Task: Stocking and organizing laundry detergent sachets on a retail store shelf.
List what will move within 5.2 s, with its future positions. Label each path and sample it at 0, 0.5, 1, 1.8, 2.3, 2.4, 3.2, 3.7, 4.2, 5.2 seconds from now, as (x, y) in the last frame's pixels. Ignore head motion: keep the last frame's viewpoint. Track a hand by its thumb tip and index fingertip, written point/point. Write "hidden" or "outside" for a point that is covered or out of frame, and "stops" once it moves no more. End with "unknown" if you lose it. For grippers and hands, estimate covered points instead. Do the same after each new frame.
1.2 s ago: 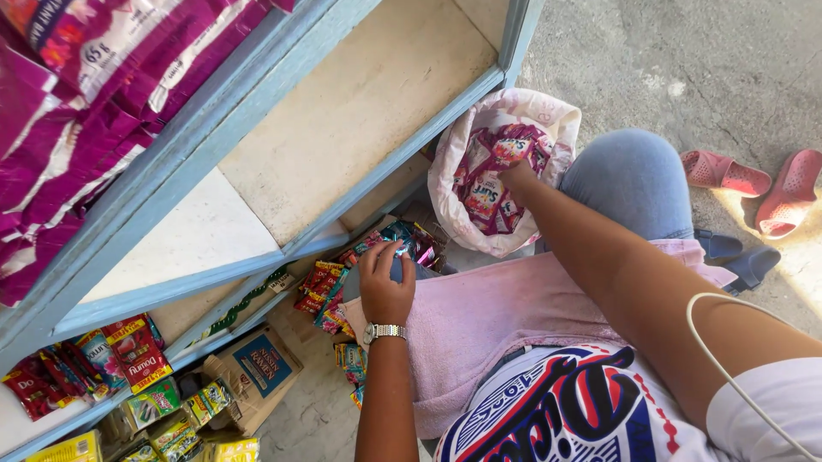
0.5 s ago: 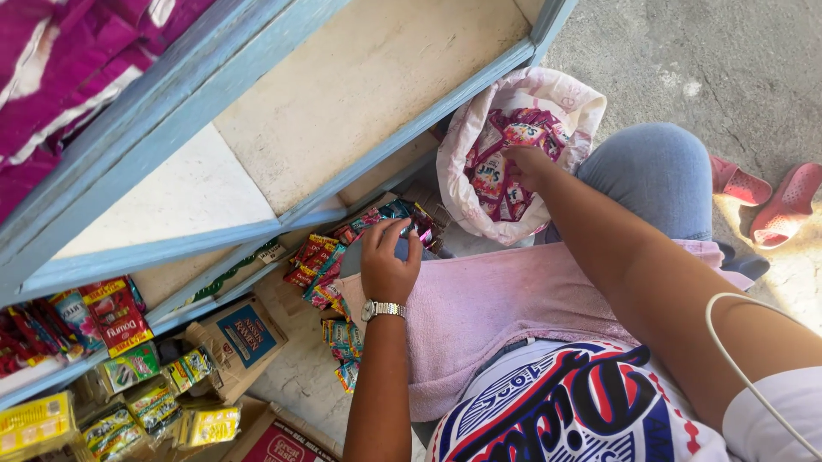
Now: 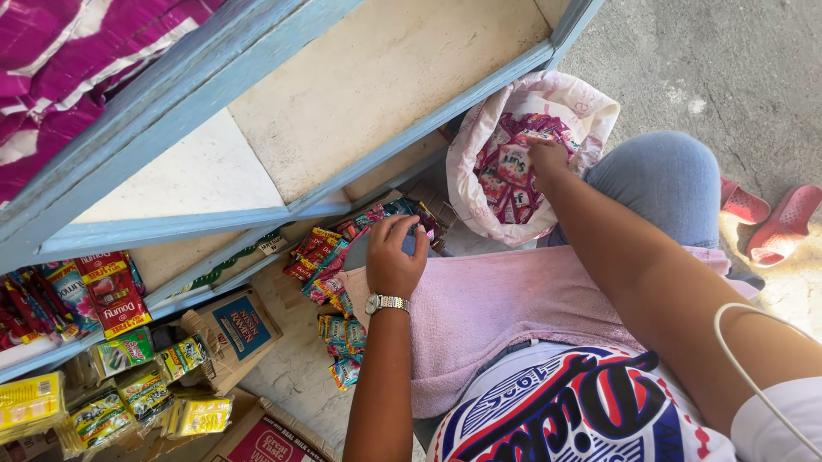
strip of magenta Surf detergent sachets: (524, 149) (519, 137) (517, 178) (495, 221) (494, 217) (493, 217) (499, 219) (517, 218) (517, 228) (518, 285)
left hand: (420, 228)/(415, 219) (423, 228)/(418, 221) (421, 228)/(416, 222) (460, 221)/(457, 210) (461, 227)/(454, 209) (460, 227)/(453, 209) (476, 229)/(469, 221) (480, 231)/(473, 224) (477, 232)/(471, 225) (452, 229)/(472, 212)
right hand: (529, 150)/(527, 140) (533, 119)/(528, 109) (540, 168)/(529, 155) (521, 226)/(505, 207) (522, 214)/(502, 192) (521, 213)/(503, 195) (515, 215)/(509, 204) (506, 235)/(500, 195) (521, 234)/(515, 216) (577, 365)/(560, 351)

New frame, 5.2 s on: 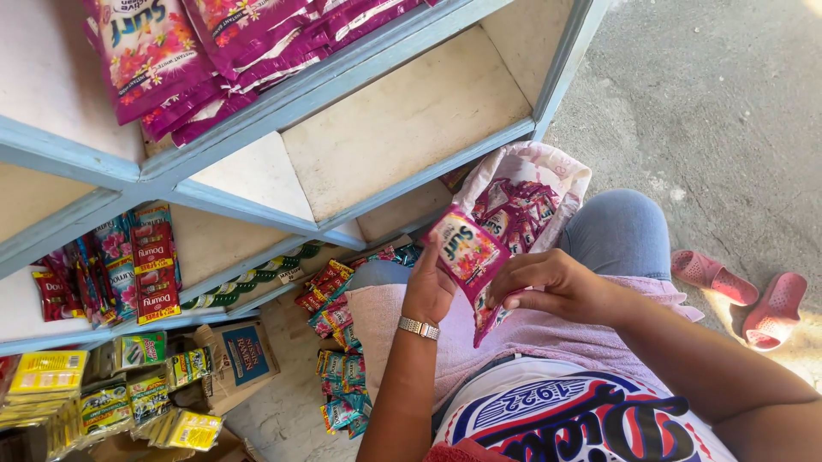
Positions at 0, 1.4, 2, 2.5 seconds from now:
strip of magenta Surf detergent sachets: (473, 263) (500, 266) (493, 267) (485, 274)
left hand: (431, 237)/(449, 229) (493, 294)/(488, 241) (490, 273)/(488, 261) (469, 269)/(488, 267)
right hand: (507, 306)/(498, 303) (509, 250)/(505, 251) (505, 240)/(499, 213) (506, 248)/(501, 220)

